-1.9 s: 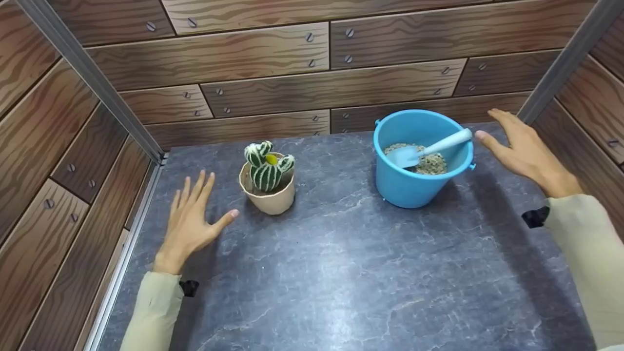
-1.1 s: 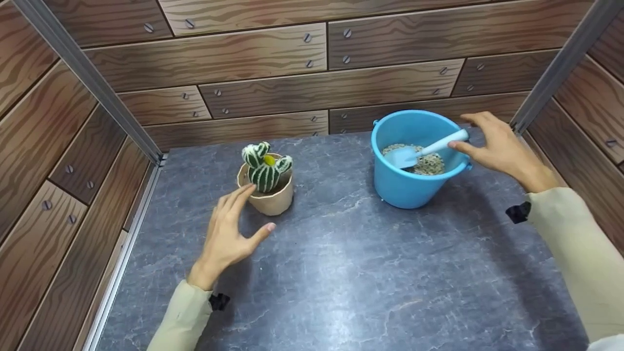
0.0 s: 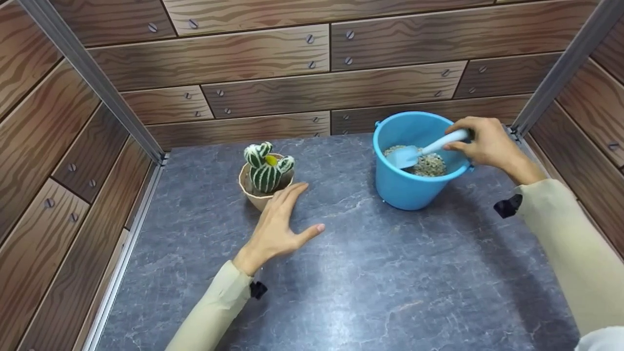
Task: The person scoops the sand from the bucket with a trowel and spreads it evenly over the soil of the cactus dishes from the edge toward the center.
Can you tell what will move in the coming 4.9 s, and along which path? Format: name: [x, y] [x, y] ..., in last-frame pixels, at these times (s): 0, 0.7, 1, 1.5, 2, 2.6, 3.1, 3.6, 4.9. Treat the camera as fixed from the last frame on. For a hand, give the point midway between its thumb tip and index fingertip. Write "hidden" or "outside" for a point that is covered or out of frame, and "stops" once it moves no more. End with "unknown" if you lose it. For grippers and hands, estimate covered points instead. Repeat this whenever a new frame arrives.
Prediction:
light blue plastic trowel: [425, 150] [420, 144] [419, 145] [422, 139] [428, 131] [427, 121] [424, 124] [422, 125] [417, 136]
left hand: [325, 208] [348, 192] [357, 183] [371, 178] [393, 167] [399, 158] [398, 157] unknown
right hand: [449, 147] [441, 134] [439, 133] [444, 127] [447, 116] [436, 108] [432, 111] [431, 112] [432, 119]

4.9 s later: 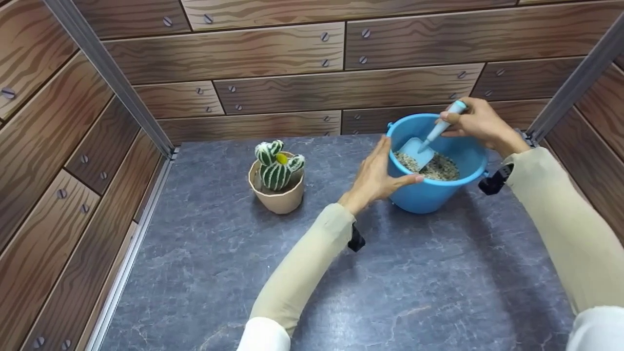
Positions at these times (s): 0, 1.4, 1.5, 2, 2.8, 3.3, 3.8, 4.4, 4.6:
light blue plastic trowel: [431, 138] [435, 146] [435, 146] [437, 145] [440, 144] [441, 141] [444, 138] [435, 133] [426, 137]
right hand: [447, 122] [451, 132] [452, 132] [457, 131] [465, 130] [469, 127] [475, 124] [465, 121] [458, 124]

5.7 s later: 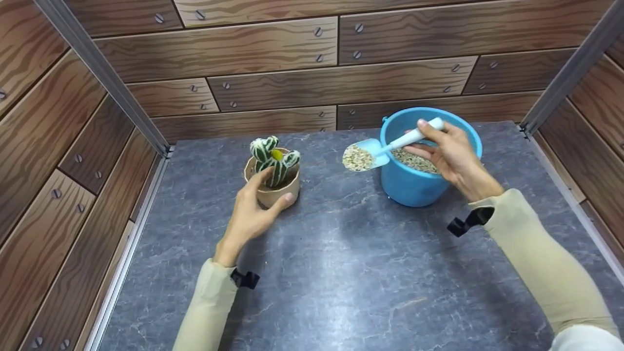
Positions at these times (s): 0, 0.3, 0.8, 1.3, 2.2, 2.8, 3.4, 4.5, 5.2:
light blue plastic trowel: [391, 146] [384, 149] [369, 154] [357, 157] [342, 164] [336, 167] [333, 170] [327, 165] [329, 162]
left hand: [292, 185] [280, 189] [268, 186] [266, 180] [277, 178] stops
right hand: [425, 132] [418, 135] [405, 139] [392, 143] [377, 154] [368, 159] [365, 163] [354, 158] [354, 155]

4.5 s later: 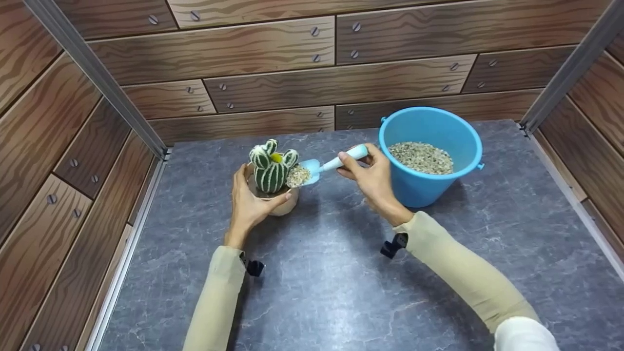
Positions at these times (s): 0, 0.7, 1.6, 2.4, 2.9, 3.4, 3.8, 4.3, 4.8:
right hand: [352, 160] [352, 156] [352, 154] [350, 151] stops

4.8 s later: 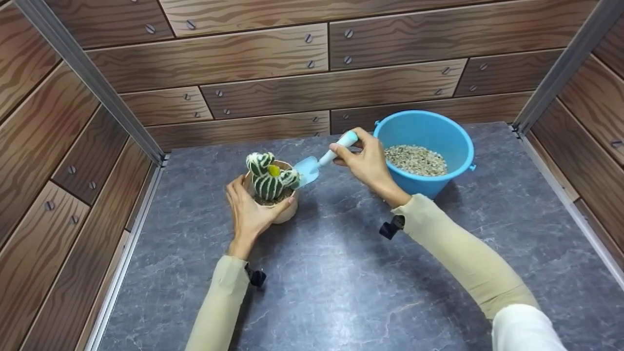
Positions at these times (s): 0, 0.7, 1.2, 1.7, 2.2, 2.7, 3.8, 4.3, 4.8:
light blue plastic trowel: [322, 161] [322, 161] [322, 162] [321, 162] [322, 159] [325, 153] [360, 126] [385, 116] [411, 112]
left hand: [279, 191] [276, 191] [275, 191] [273, 191] [271, 192] [270, 192] [288, 197] [311, 192] [337, 184]
right hand: [343, 151] [342, 149] [342, 150] [341, 151] [345, 146] [347, 139] [389, 108] [415, 97] [442, 94]

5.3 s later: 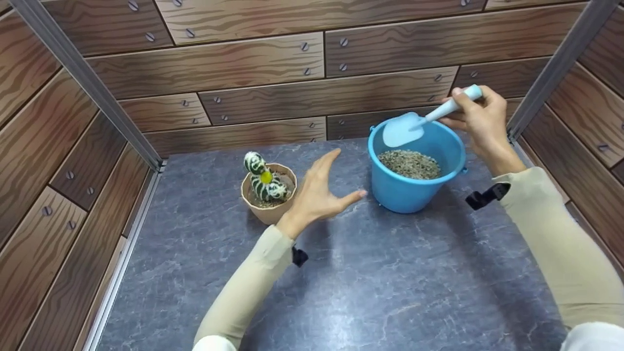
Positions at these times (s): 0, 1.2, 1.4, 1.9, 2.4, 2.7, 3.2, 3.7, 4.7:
light blue plastic trowel: [428, 118] [446, 137] [443, 139] [440, 144] [441, 146] [438, 148] [434, 154] [430, 154] [418, 148]
left hand: [360, 176] [396, 163] stops
right hand: [458, 102] [451, 130] [448, 135] [446, 137] [446, 137] [446, 137] [446, 137] [446, 135] [442, 129]

